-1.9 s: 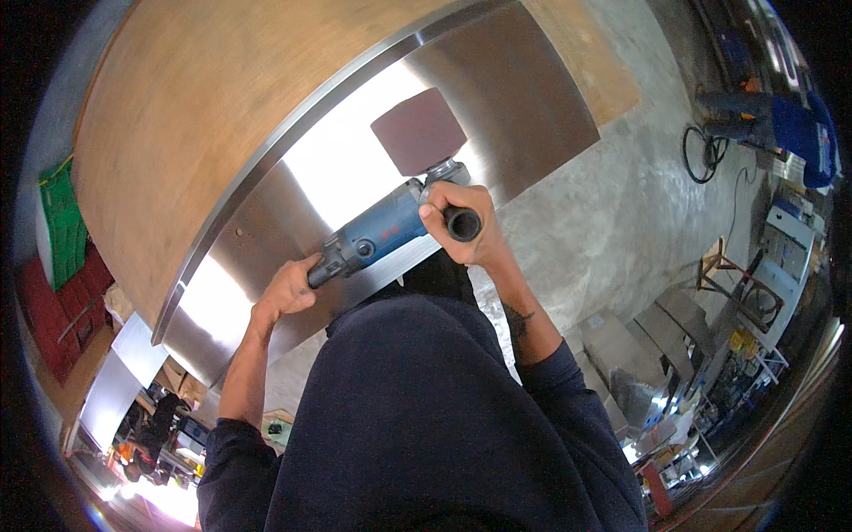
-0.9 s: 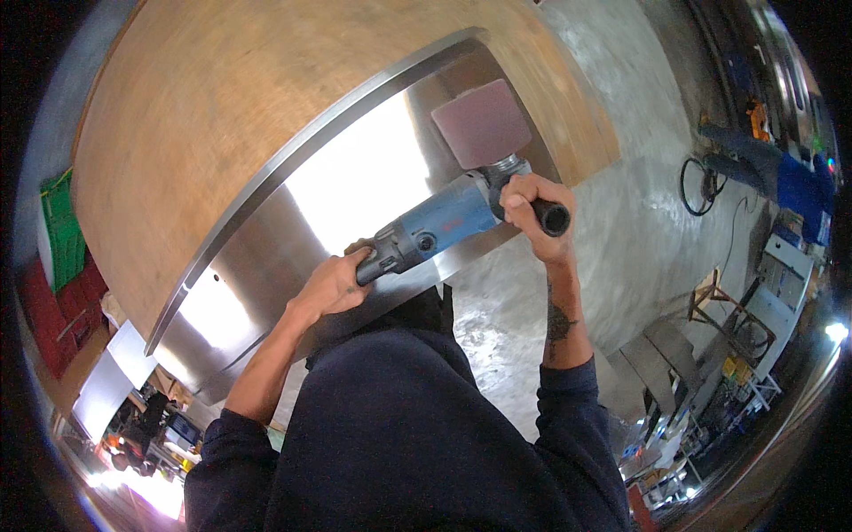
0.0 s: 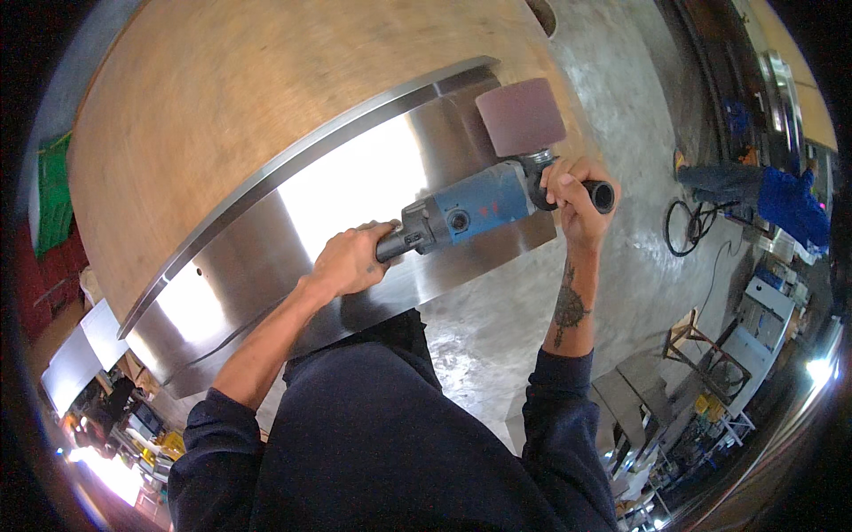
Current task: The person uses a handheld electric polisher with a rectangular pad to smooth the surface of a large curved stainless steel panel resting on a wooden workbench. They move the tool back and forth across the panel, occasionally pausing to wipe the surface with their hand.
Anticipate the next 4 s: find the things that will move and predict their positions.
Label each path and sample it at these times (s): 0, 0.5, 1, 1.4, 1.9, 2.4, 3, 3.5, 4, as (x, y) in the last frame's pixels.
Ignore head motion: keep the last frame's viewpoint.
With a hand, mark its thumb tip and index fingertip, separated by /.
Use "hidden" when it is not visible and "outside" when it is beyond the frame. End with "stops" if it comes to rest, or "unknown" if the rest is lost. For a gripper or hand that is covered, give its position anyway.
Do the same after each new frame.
blue electric polisher with maroon drum: (487, 201) (486, 192) (482, 195) (469, 203) (445, 215) (419, 228) (372, 252) (345, 268) (330, 276)
left hand: (389, 263)/(392, 229) (387, 254)/(393, 224) (384, 255)/(392, 227) (374, 260)/(382, 237) (355, 270)/(365, 250) (337, 278)/(348, 256) (309, 295)/(319, 265) (290, 303)/(302, 279) (281, 309)/(289, 289)
right hand: (565, 177)/(570, 194) (565, 170)/(573, 186) (557, 169)/(566, 191) (542, 178)/(551, 199) (515, 192)/(528, 213) (482, 204)/(496, 225) (422, 235)/(443, 252) (390, 255)/(409, 271) (364, 264)/(380, 278)

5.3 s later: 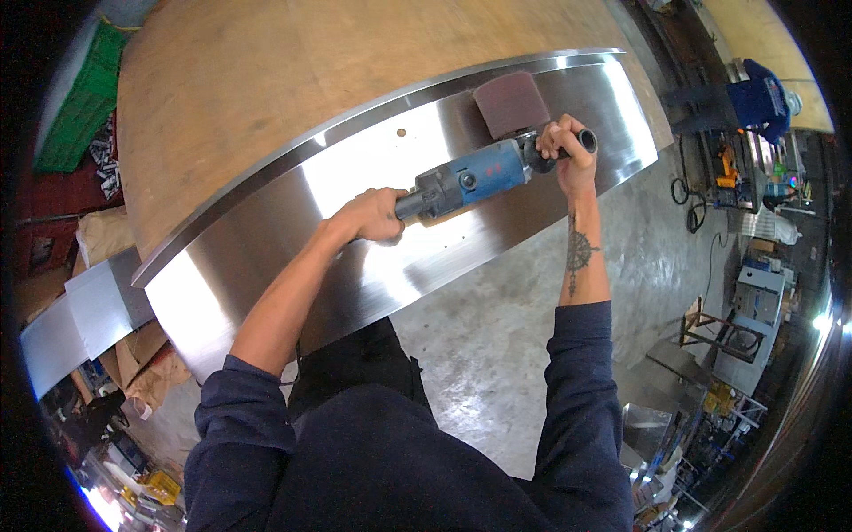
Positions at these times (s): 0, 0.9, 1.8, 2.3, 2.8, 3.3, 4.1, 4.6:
blue electric polisher with maroon drum: (490, 169) (457, 201) (408, 223) (371, 237) (342, 252) (316, 265) (269, 293) (234, 315)
left hand: (391, 227)/(404, 210) (364, 259)/(373, 239) (319, 275)/(338, 251) (296, 285)/(315, 263) (274, 302)/(302, 273) (260, 308)/(284, 277) (236, 332)/(249, 307) (215, 348)/(221, 325)
right hand: (554, 129)/(562, 144) (527, 159)/(538, 176) (470, 182)/(481, 200) (423, 195)/(438, 212) (392, 208)/(409, 225) (352, 229)/(365, 244) (280, 268)/(296, 284) (232, 301)/(247, 314)

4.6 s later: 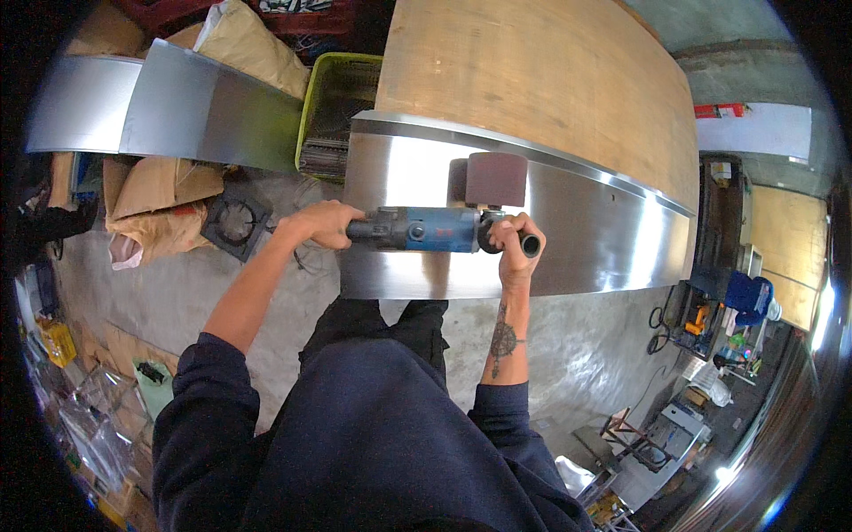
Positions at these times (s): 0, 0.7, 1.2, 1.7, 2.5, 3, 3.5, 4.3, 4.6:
blue electric polisher with maroon drum: (446, 229) (393, 227) (335, 221) (254, 229) (325, 331) (350, 406) (349, 457) (246, 395) (238, 384)
left hand: (344, 244)/(361, 225) (294, 242)/(310, 218) (246, 241)/(261, 215) (178, 262)/(188, 233) (257, 310)/(262, 275) (321, 342)/(307, 323) (341, 406)/(340, 386) (243, 283)/(252, 283) (235, 308)/(233, 301)
right hand: (505, 223)/(512, 241) (440, 220)/(447, 239) (372, 208)/(384, 228) (278, 212)/(290, 219) (362, 351)/(371, 353) (387, 433)/(384, 435) (383, 476)/(376, 478) (271, 422)/(268, 427) (250, 410)/(251, 418)

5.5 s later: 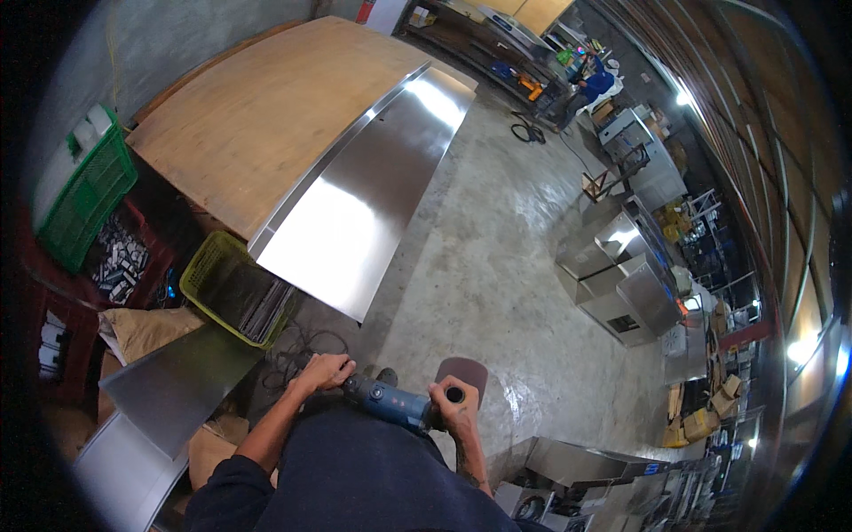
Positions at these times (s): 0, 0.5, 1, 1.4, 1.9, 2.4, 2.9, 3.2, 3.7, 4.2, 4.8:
blue electric polisher with maroon drum: (402, 406) (461, 369) (525, 310) (528, 253) (532, 177) (525, 138) (516, 113) (506, 103) (495, 94) (495, 88) (511, 116)
left hand: (353, 364)/(345, 367) (412, 343)/(400, 349) (476, 277)/(469, 279) (490, 235)/(483, 240) (505, 169)/(496, 182) (502, 137)/(496, 150) (495, 117)/(492, 130) (484, 109)/(483, 122) (482, 112)/(477, 116) (481, 103)/(482, 114) (507, 143)/(512, 157)
right hand: (431, 385)/(438, 397) (486, 343)/(490, 350) (549, 286)/(552, 295) (546, 229)/(550, 235) (546, 161)/(549, 165) (533, 124)/(538, 126) (521, 99)/(526, 100) (508, 89)/(512, 90) (497, 78)/(500, 78) (498, 73)/(500, 72) (518, 95)/(518, 94)

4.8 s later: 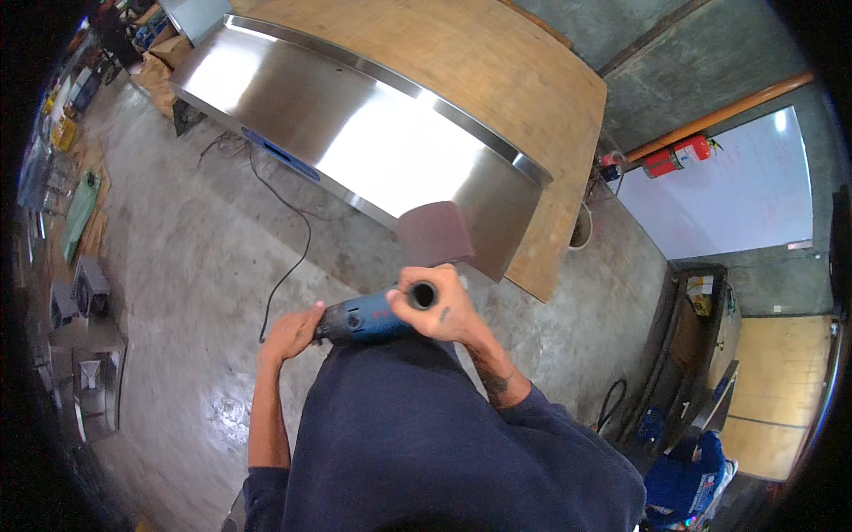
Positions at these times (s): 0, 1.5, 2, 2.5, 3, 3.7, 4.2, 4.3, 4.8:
blue electric polisher with maroon drum: (379, 315) (267, 76) (246, 68) (240, 63) (224, 31) (225, 31) (227, 35) stops
left hand: (320, 304)/(314, 333) (253, 67)/(226, 86) (237, 63)/(211, 78) (201, 79)/(211, 84) (188, 49)/(199, 47) (196, 42)/(206, 41) stops
right hand: (393, 293)/(408, 303) (285, 44)/(284, 55) (262, 47)/(254, 54) (264, 36)/(261, 41) (231, 5)/(222, 17) (229, 9)/(224, 15) (230, 14)/(226, 20) (231, 13)/(227, 20) (239, 14)/(233, 22)

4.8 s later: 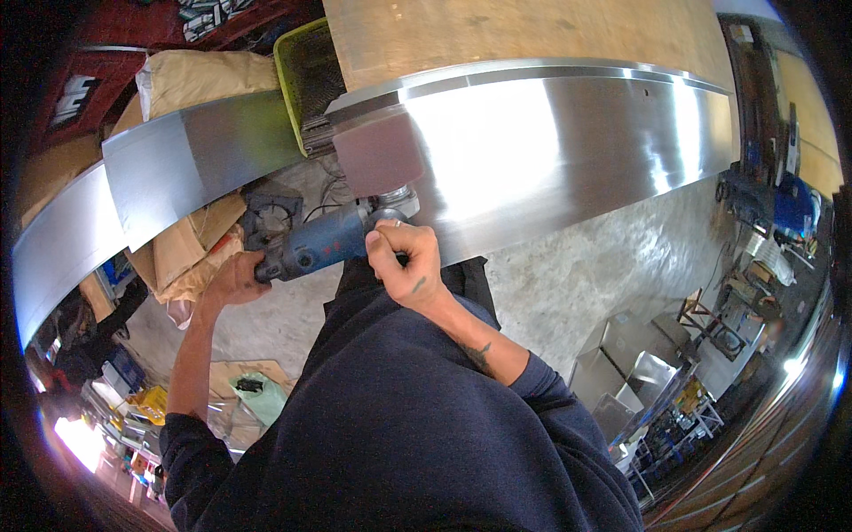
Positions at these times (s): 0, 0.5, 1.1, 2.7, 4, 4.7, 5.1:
blue electric polisher with maroon drum: (333, 238) (363, 225) (432, 207) (612, 158) (674, 142) (700, 139) (708, 135)
left hand: (266, 286)/(259, 265) (286, 279)/(278, 254) (332, 263)/(330, 240) (533, 200)/(524, 183) (622, 164)/(618, 154) (661, 154)/(654, 143) (677, 150)/(666, 137)
right hand: (368, 238)/(389, 260) (419, 212)/(423, 248) (502, 191)/(504, 219) (668, 152)/(663, 174) (713, 143)/(713, 160) (731, 142)/(732, 156) (737, 139)/(737, 151)

